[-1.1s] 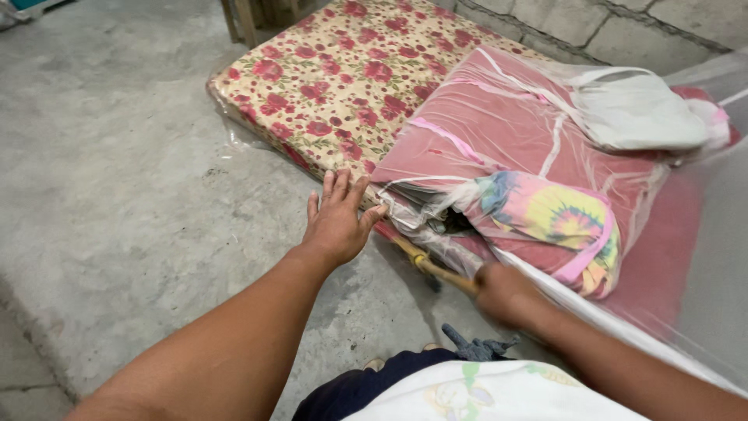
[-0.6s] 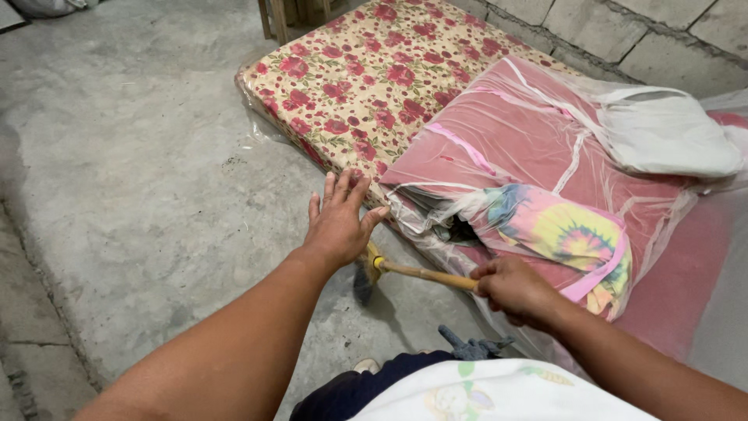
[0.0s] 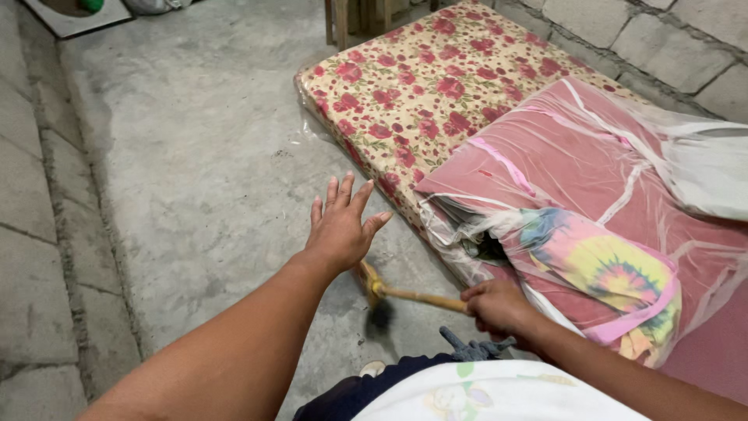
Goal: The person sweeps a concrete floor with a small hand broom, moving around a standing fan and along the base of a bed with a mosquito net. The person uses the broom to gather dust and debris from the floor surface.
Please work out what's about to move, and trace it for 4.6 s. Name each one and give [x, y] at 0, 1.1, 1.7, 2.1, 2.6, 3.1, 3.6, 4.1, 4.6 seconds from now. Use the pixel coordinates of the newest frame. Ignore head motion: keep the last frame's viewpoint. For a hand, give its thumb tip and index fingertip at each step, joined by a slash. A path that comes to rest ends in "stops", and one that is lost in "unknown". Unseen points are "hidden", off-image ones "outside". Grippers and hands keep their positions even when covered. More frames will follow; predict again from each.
small yellow broom with wooden handle: [390, 292] [444, 235] [426, 232] [431, 238] [427, 240] [426, 281] [421, 227] [423, 293] [396, 227]
left hand: [386, 217]/[368, 183] [402, 208]/[375, 180] [407, 206]/[376, 181] [407, 205]/[376, 180] [399, 207]/[366, 187] [399, 202]/[365, 185] [392, 206]/[356, 191] [380, 215]/[341, 202] [363, 229]/[324, 216]
right hand: [470, 307]/[462, 301] [514, 258]/[506, 251] [516, 243]/[502, 239] [515, 256]/[502, 249] [522, 254]/[513, 250] [535, 236]/[518, 243] [498, 212]/[480, 218] [511, 221]/[488, 233] [473, 216]/[453, 213]

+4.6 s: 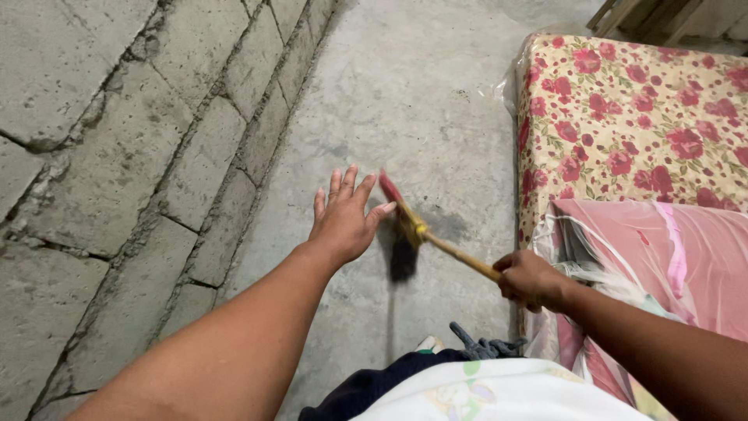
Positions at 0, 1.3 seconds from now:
small yellow broom with wooden handle: [430, 239] [389, 269]
left hand: [388, 209]/[371, 176] [370, 204]/[351, 173]
right hand: [504, 286]/[493, 271] [489, 300]/[473, 284]

